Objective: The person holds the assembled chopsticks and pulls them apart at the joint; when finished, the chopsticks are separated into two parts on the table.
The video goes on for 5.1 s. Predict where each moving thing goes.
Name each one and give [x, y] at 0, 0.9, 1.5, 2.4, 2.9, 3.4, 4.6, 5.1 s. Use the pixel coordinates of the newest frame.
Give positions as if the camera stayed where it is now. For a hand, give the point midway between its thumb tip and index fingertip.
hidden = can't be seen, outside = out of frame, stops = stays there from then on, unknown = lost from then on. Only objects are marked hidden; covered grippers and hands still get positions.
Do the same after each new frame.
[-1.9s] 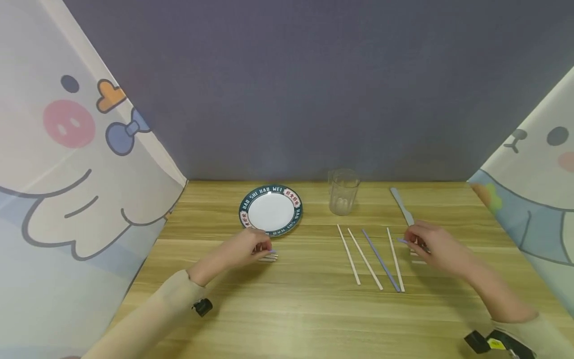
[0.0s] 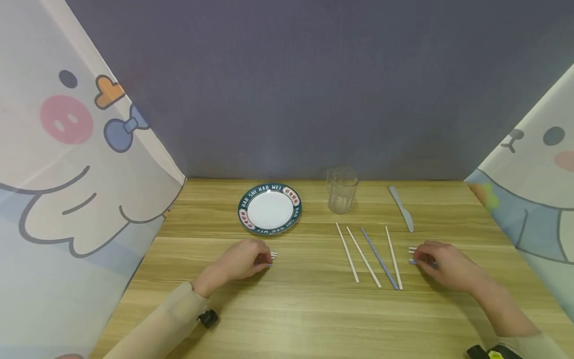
blue chopstick tip half: [258, 263] [251, 265] [246, 267] stops
white chopstick tip half: [342, 237] [342, 237] [342, 240] [340, 244] [334, 247] [327, 249] [318, 241] [317, 240]
white chopstick handle half: [352, 267] [352, 267] [352, 268] [352, 269] [358, 262] [356, 258] [349, 240] [349, 241]
left hand: [267, 272] [330, 251] [346, 248] [344, 254] [341, 254] [333, 256] [328, 249] [327, 248]
right hand: [421, 268] [371, 260] [353, 266] [354, 272] [358, 269] [354, 265] [347, 252] [347, 251]

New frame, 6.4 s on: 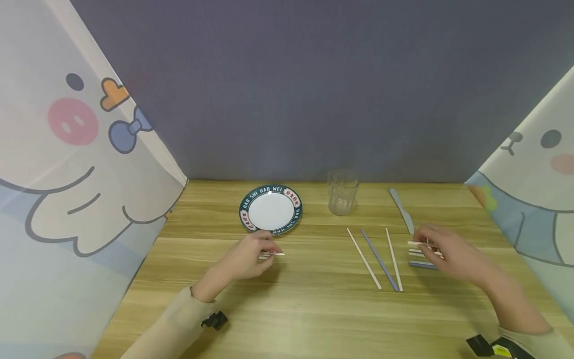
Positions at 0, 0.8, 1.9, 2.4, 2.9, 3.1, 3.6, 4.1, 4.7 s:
white chopstick tip half: [268, 254] [262, 273] stops
white chopstick handle half: [425, 245] [431, 270] hidden [435, 273] stops
white chopstick tip half: [355, 243] [355, 243] [355, 243] [355, 243] [356, 243] [357, 245] [353, 246] [349, 238] [334, 244]
white chopstick handle half: [372, 274] [372, 274] [372, 274] [372, 274] [372, 274] [372, 274] [374, 267] [378, 241] [363, 245]
left hand: [276, 261] [265, 281] [304, 256] [346, 243] [365, 250] [363, 251] [359, 254] [362, 245] [347, 251]
right hand: [421, 251] [434, 280] [407, 259] [382, 260] [372, 267] [371, 273] [372, 269] [373, 246] [357, 255]

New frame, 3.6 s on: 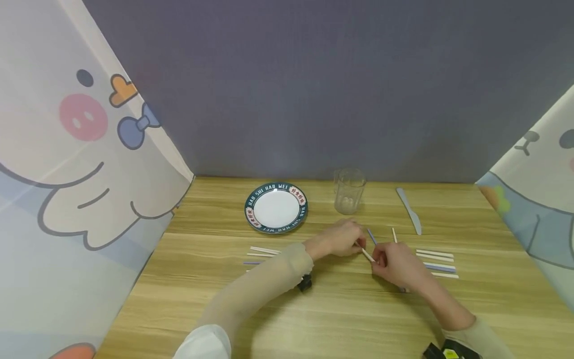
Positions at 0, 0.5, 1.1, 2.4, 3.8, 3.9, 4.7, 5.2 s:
white chopstick tip half: [358, 245] [354, 237] [337, 243] [299, 228] [261, 287] [260, 285] [265, 277] [260, 274]
white chopstick handle half: [379, 267] [384, 242] [368, 245] [408, 226] [436, 276] [436, 280] [437, 281] [441, 281]
left hand: [365, 254] [368, 244] [352, 251] [314, 234] [266, 295] [266, 293] [269, 285] [299, 263]
right hand: [378, 269] [379, 246] [363, 255] [400, 237] [437, 285] [437, 287] [432, 291] [413, 266]

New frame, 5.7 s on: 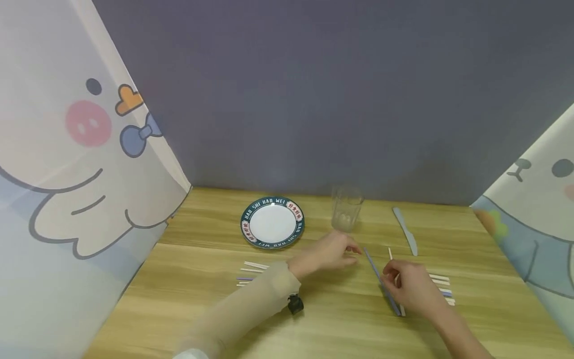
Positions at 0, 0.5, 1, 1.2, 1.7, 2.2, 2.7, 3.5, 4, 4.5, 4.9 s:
blue chopstick tip half: [372, 264] [372, 266] [365, 263] [357, 258] [326, 271] [317, 272] [316, 273] [309, 270] [276, 278] [261, 296] [260, 297]
blue chopstick handle half: [390, 298] [390, 299] [387, 285] [385, 269] [357, 270] [349, 269] [349, 272] [361, 271] [406, 279] [430, 292] [438, 305]
left hand: [363, 263] [379, 275] [371, 272] [365, 266] [333, 278] [324, 279] [324, 280] [312, 278] [280, 288] [263, 305] [262, 306]
right hand: [387, 286] [387, 294] [386, 288] [382, 275] [350, 278] [341, 279] [342, 281] [354, 279] [400, 287] [424, 300] [434, 314]

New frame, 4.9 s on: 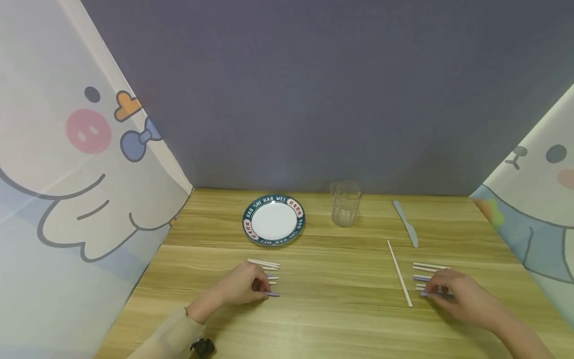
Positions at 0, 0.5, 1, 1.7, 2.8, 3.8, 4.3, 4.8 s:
white chopstick tip half: [394, 256] [394, 256] [394, 256] [394, 256] [383, 261] [336, 262] [322, 257] [321, 257]
white chopstick handle half: [405, 290] [405, 290] [405, 290] [405, 290] [403, 292] [367, 266] [351, 259] [351, 259]
left hand: [266, 302] [267, 295] [306, 280] [386, 270] [398, 283] [343, 268] [334, 265] [330, 268]
right hand: [434, 304] [433, 307] [422, 290] [409, 296] [408, 299] [364, 274] [346, 272] [347, 272]

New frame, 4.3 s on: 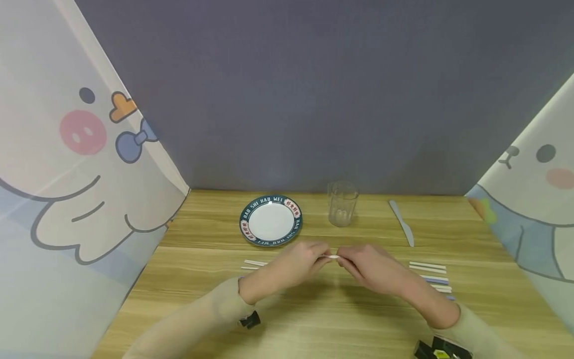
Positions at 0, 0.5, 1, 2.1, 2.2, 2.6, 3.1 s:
white chopstick tip half: [318, 256] [317, 258] [317, 259] [281, 254] [276, 255] [263, 266] hidden
white chopstick handle half: [348, 258] [347, 259] [348, 260] [400, 252] [405, 255] [424, 275] hidden
left hand: [331, 265] [327, 268] [327, 268] [288, 259] [284, 260] [270, 273] unknown
right hand: [343, 271] [344, 271] [345, 272] [398, 259] [404, 263] [426, 282] unknown

